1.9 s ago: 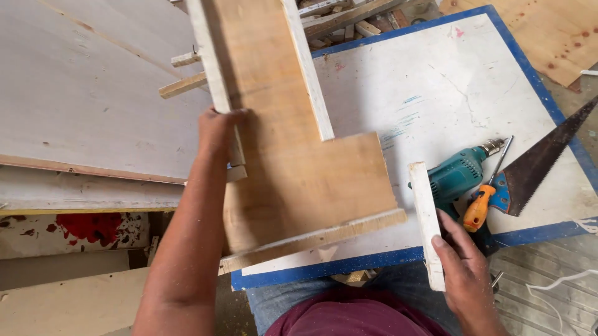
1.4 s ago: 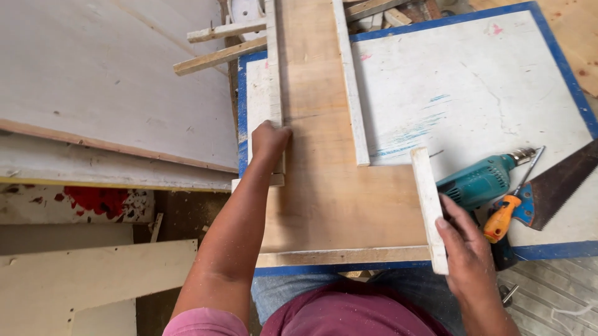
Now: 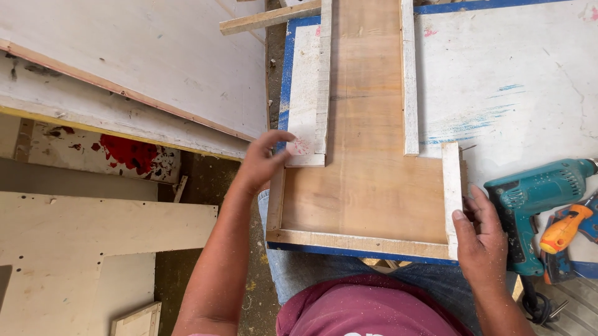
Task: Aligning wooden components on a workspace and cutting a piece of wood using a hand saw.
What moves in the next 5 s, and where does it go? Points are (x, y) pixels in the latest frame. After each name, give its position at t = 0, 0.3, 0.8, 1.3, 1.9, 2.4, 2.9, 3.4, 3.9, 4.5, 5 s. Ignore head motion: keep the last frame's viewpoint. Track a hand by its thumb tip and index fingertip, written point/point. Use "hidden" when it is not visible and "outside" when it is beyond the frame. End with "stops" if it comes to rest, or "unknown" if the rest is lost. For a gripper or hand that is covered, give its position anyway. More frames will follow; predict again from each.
short white wood strip with nail: (453, 199) (450, 198) (448, 197) (448, 194) (447, 195) (447, 194) (452, 180) (466, 103) (466, 103) (472, 99) (468, 104)
short bare-edged wood strip: (464, 187) (463, 181) (470, 177) (478, 173) (486, 177) (481, 179) (489, 177) (555, 89) stops
left hand: (288, 151)/(294, 140) (296, 131)/(294, 126) (326, 155)/(315, 143) (328, 158)/(312, 128) (310, 168)/(313, 129) (308, 169)/(303, 153) stops
right hand: (458, 215)/(473, 188) (454, 215)/(472, 187) (454, 214)/(471, 187) (454, 214)/(472, 186) (454, 215)/(471, 187) (454, 214)/(471, 187) (457, 196)/(472, 170) (508, 114)/(514, 102) (459, 142)/(474, 111) (496, 126)/(496, 108) (484, 132)/(495, 119)

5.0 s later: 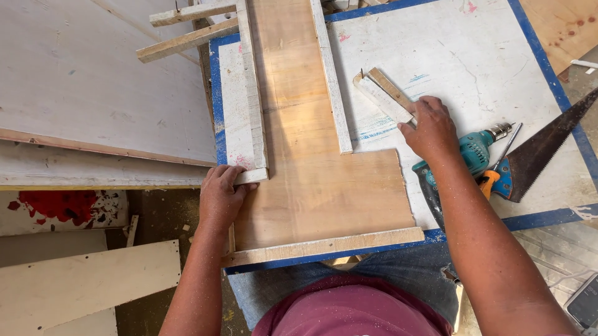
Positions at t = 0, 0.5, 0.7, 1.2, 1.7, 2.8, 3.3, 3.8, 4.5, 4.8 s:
short white wood strip with nail: (384, 101) (387, 96) (387, 95) (385, 97) (378, 109) (377, 107) (378, 106) (403, 91) (361, 168) (367, 157)
left hand: (253, 183)/(245, 171) (253, 183)/(245, 171) (253, 183)/(245, 171) (253, 183)/(245, 171) (253, 183)/(245, 171) (253, 183)/(245, 170) (254, 183)/(245, 171) (254, 184)/(245, 171) (302, 194)/(298, 165) (333, 177)/(327, 157)
right hand: (402, 123)/(409, 110) (420, 104)/(420, 100) (420, 104)/(421, 99) (413, 111)/(416, 99) (445, 105)/(437, 93) (399, 129)/(398, 111) (398, 130)/(399, 108) (415, 109)/(423, 101) (392, 163)/(380, 150) (399, 158)/(396, 144)

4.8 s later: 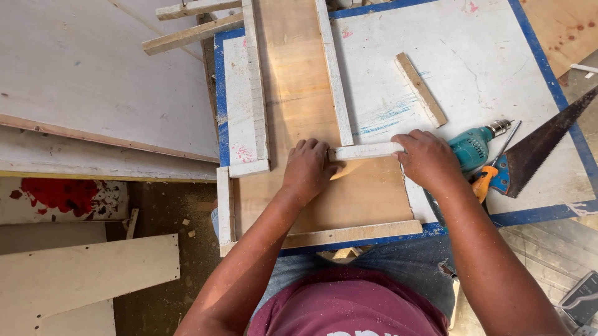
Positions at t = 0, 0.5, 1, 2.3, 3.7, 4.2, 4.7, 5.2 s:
plywood panel with white edge strips: (303, 114) (303, 114) (303, 114) (303, 114) (303, 114) (303, 114) (302, 115) (268, 116)
short white wood strip with nail: (367, 151) (366, 151) (364, 151) (365, 152) (365, 152) (388, 111) (410, 95) (429, 83)
left hand: (333, 170)/(327, 151) (334, 165)/(332, 148) (333, 165)/(331, 149) (333, 164)/(331, 148) (332, 165)/(330, 148) (270, 130)/(276, 107) (270, 124)/(255, 124) (235, 138)/(221, 142)
right hand: (398, 152)/(395, 138) (394, 153)/(395, 135) (392, 153)/(394, 135) (392, 155)/(395, 136) (392, 154)/(395, 135) (406, 134)/(415, 121) (422, 126)/(422, 121) (437, 122)/(432, 116)

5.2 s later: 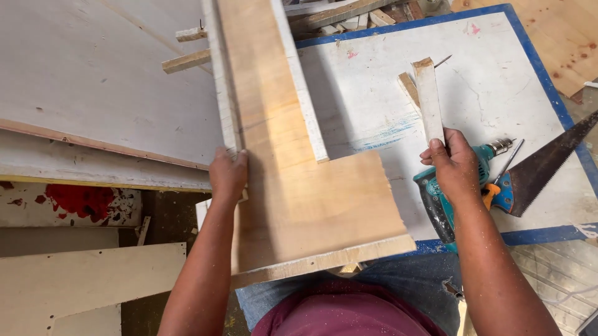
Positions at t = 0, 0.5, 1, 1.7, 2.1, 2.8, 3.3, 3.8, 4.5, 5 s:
plywood panel with white edge strips: (276, 131) (218, 157) (211, 174) (249, 168) stops
short white wood strip with nail: (430, 103) (416, 110) (411, 114) (398, 122) (395, 124) (394, 124) (394, 124) (394, 123) (394, 124) (401, 119)
left hand: (244, 151)/(231, 154) (190, 184)/(181, 188) (185, 205)/(177, 215) (221, 191)/(202, 188) (224, 191)/(203, 189) (225, 191)/(212, 193) (225, 190)/(211, 192) (205, 184)/(214, 195) (228, 223)/(217, 199) (226, 221)/(217, 199)
right hand: (438, 140)/(433, 134) (429, 143)/(429, 135) (426, 146)/(428, 137) (421, 147)/(427, 140) (420, 146)/(426, 140) (420, 150)/(423, 138) (420, 151)/(423, 139) (420, 150)/(423, 139) (420, 146)/(425, 140) (426, 144)/(428, 139)

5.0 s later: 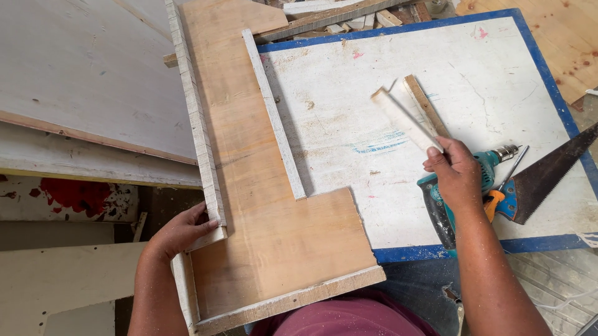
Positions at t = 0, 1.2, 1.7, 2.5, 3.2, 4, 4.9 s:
short white wood strip with nail: (407, 121) (448, 107) (386, 139) (382, 147) stops
left hand: (227, 220)/(217, 197) (214, 177)/(195, 170) (226, 177)/(204, 173) stops
right hand: (433, 148)/(434, 142) (452, 146)/(448, 142) (409, 153)/(418, 147) stops

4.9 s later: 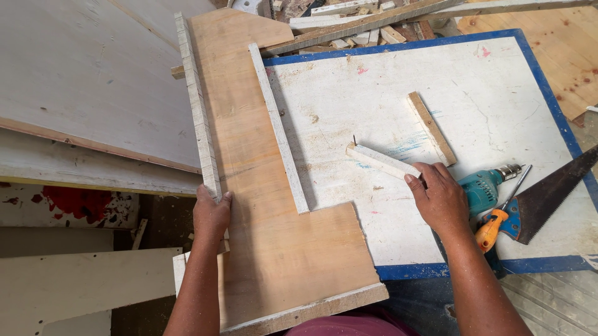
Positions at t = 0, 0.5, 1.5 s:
plywood panel with white edge strips: (256, 182) (257, 181) (210, 187)
left hand: (227, 191)/(207, 184) (227, 191)/(207, 185) (194, 205)/(182, 212)

